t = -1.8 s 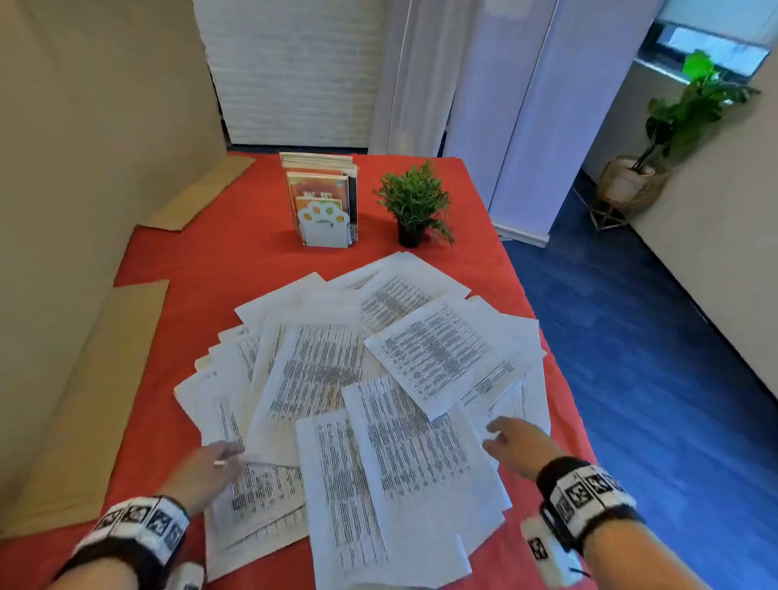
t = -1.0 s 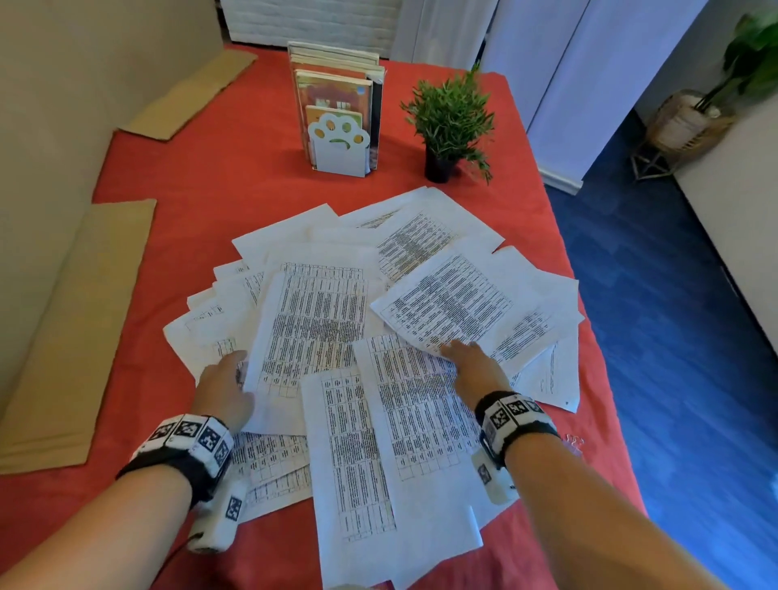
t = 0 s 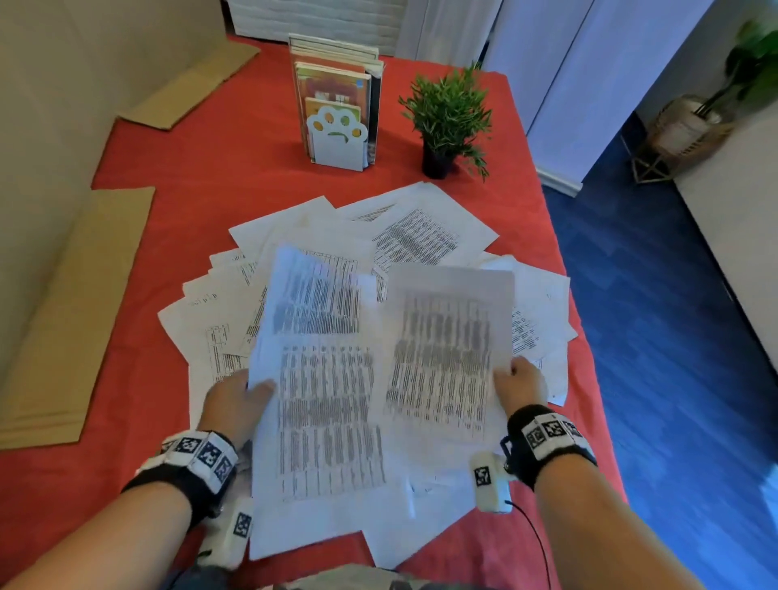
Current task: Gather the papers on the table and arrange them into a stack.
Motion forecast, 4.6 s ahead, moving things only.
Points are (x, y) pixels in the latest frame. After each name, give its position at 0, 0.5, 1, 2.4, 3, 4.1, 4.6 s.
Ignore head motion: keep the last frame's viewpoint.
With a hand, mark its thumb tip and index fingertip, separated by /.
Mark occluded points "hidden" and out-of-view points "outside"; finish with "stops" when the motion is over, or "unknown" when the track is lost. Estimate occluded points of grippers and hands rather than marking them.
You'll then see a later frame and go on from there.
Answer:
stack of printed papers: (389, 383) (391, 342) (387, 339) (433, 376) (368, 368) (364, 369) (413, 368)
left hand: (270, 379)/(271, 385) (265, 310)/(246, 326) (258, 339)/(228, 315) (171, 374)/(171, 369) (281, 365)/(288, 377) (190, 388)/(196, 375) (285, 352)/(229, 335)
right hand: (504, 376)/(502, 381) (502, 357)/(507, 362) (498, 334)/(509, 332) (502, 373)/(509, 359) (409, 365)/(431, 329) (411, 358)/(418, 354) (458, 365)/(472, 364)

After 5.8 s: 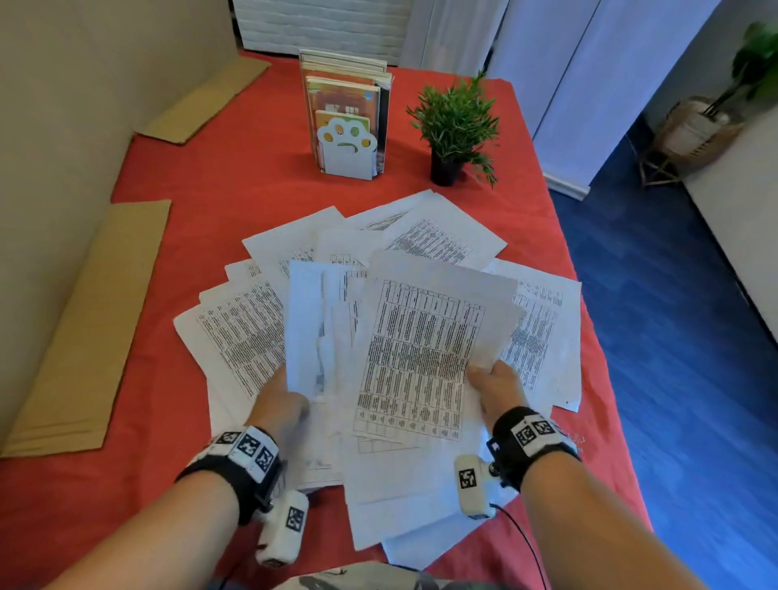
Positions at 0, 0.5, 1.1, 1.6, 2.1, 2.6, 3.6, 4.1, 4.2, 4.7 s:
stack of printed papers: (413, 371) (432, 387) (432, 371) (361, 371) (313, 374) (245, 324) (317, 209) (405, 334) (408, 333) (376, 384)
left hand: (303, 412)/(312, 371) (311, 351)/(297, 335) (316, 341)/(287, 290) (306, 396)/(295, 410) (257, 404)/(252, 388) (213, 378)/(206, 368) (255, 278)/(254, 266) (355, 344)/(349, 348) (358, 342)/(348, 337) (323, 419)/(309, 358)
right hand: (466, 372)/(463, 368) (491, 403)/(488, 372) (488, 383)/(484, 360) (424, 374)/(411, 358) (434, 335)/(429, 307) (437, 370)/(434, 378) (527, 391)/(557, 363) (529, 367)/(526, 371) (531, 356)/(527, 361) (543, 256)/(540, 256)

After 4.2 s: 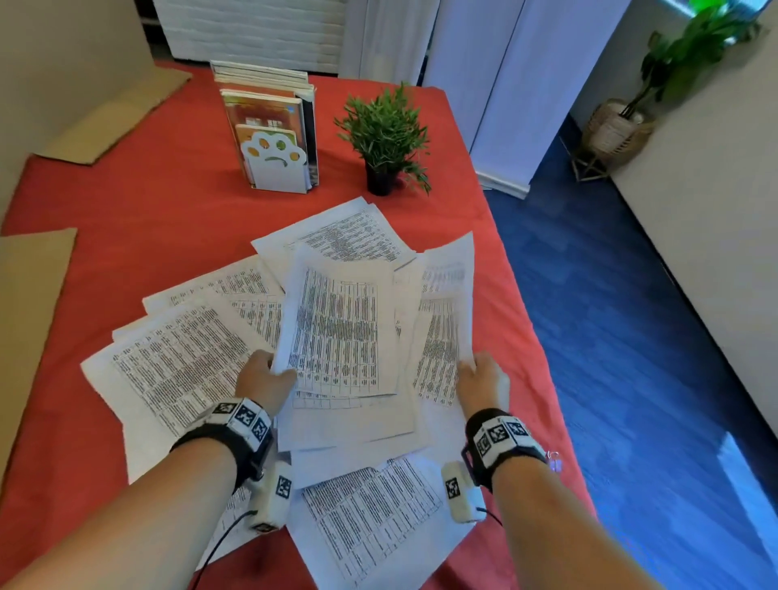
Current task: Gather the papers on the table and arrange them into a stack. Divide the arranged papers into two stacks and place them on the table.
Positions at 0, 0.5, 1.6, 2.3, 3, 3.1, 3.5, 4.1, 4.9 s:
stack of printed papers: (346, 353) (317, 411) (321, 428) (291, 326) (313, 343) (319, 351) (310, 354) stops
left hand: (293, 369)/(282, 365) (258, 457)/(241, 391) (278, 404)/(250, 384) (243, 358)/(214, 325) (268, 354)/(251, 333) (270, 355)/(242, 336) (207, 299)/(192, 306) (268, 374)/(227, 323) (263, 357)/(215, 316)
right hand: (470, 364)/(467, 370) (464, 268)/(462, 268) (376, 399)/(383, 364) (366, 358)/(374, 303) (365, 376)/(369, 345) (363, 385)/(369, 340) (366, 396)/(361, 365) (372, 386)/(373, 356) (399, 341)/(407, 272)

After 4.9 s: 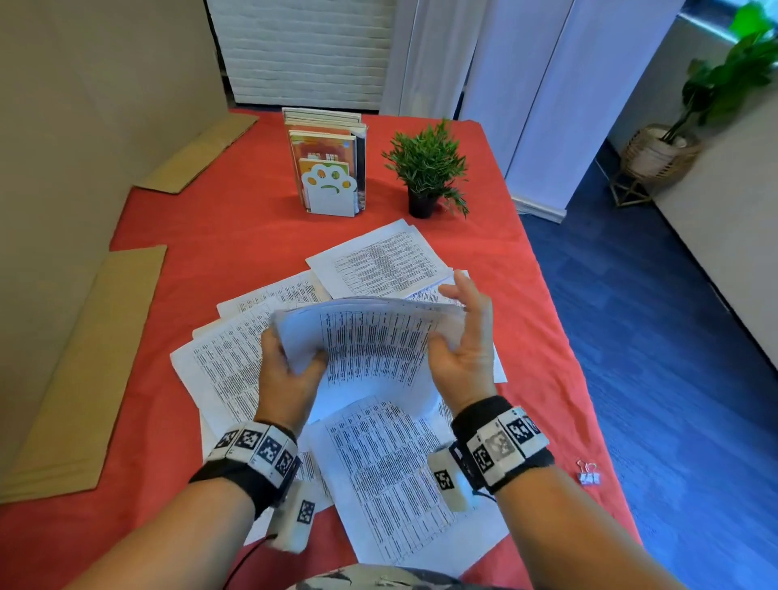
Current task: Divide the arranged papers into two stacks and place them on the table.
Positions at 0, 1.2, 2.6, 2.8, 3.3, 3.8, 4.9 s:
stack of printed papers: (371, 349) (373, 350) (295, 400) (285, 393) (277, 385) (386, 374) (508, 354)
stack of printed papers: (340, 408) (340, 408) (371, 371) (361, 371) (328, 379) (270, 379) (296, 396)
left hand: (326, 349)/(290, 313) (337, 346)/(308, 323) (244, 435)/(236, 417) (236, 430)/(228, 410) (230, 418)/(220, 400) (346, 394)/(333, 377) (308, 430)/(290, 393)
right hand: (444, 339)/(452, 277) (429, 365)/(436, 331) (457, 361)/(466, 349) (434, 369)/(434, 354) (397, 353)/(425, 320) (445, 383)/(443, 373) (494, 358)/(482, 342)

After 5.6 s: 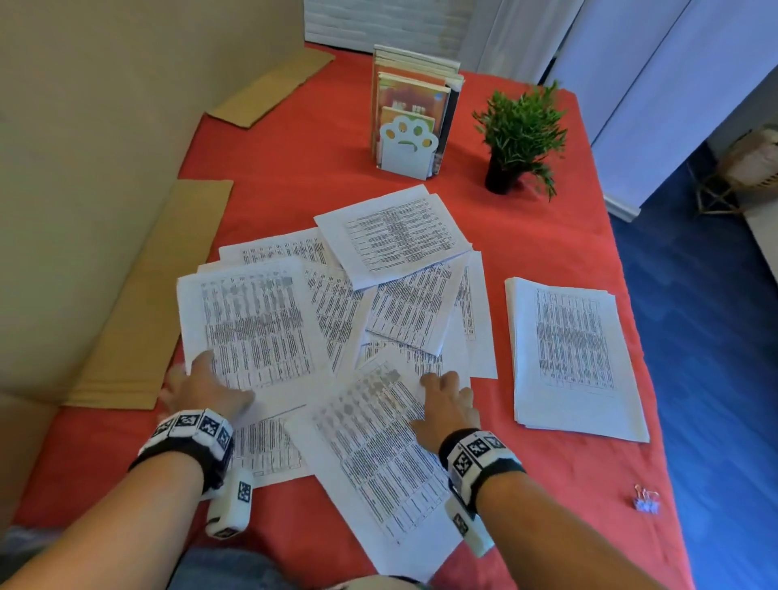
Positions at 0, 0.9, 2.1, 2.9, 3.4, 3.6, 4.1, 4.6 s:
stack of printed papers: (340, 359) (341, 376) (407, 357) (361, 341) (330, 363) (356, 328) (358, 329) (365, 342)
left hand: (250, 399)/(212, 357) (261, 395)/(261, 364) (359, 279)/(368, 270) (269, 344)/(264, 346) (285, 359)/(277, 353) (253, 360)/(239, 345) (237, 356)/(229, 341) (229, 338)/(220, 326)
right hand: (412, 420)/(426, 382) (416, 393)/(424, 393) (471, 374)/(478, 364) (424, 337)/(428, 341) (381, 344)/(387, 334) (410, 321)/(432, 292) (444, 314)/(441, 314) (462, 334)/(457, 325)

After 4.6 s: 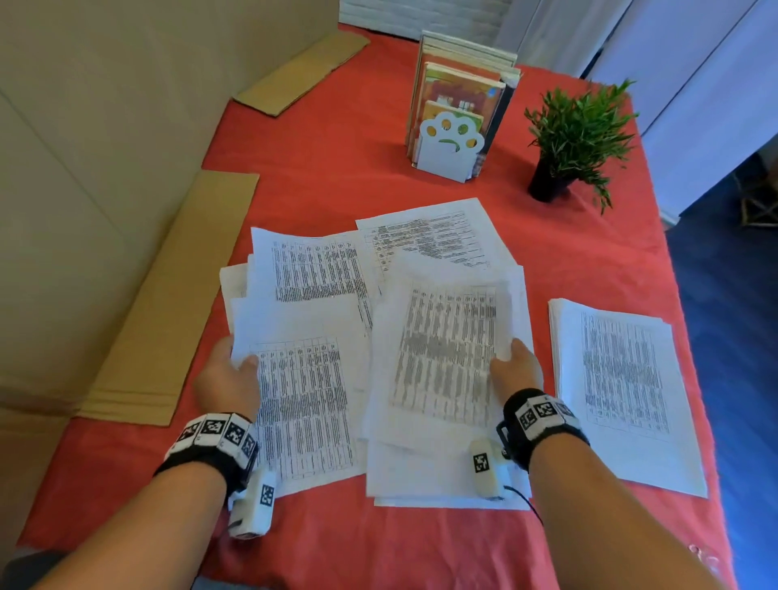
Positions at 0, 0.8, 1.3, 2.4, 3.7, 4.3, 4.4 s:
stack of printed papers: (401, 371) (401, 386) (416, 384) (445, 436) (296, 368) (300, 340) (325, 337)
left hand: (252, 354)/(242, 339) (279, 339)/(252, 312) (237, 326)/(231, 329) (287, 369)/(260, 347) (236, 398)/(226, 369) (249, 375)/(243, 348) (275, 366)/(267, 344)
right hand: (503, 363)/(498, 351) (494, 384)/(495, 382) (512, 380)/(512, 375) (511, 425)/(505, 410) (412, 319)/(409, 280) (459, 319)/(440, 304) (480, 341)/(460, 333)

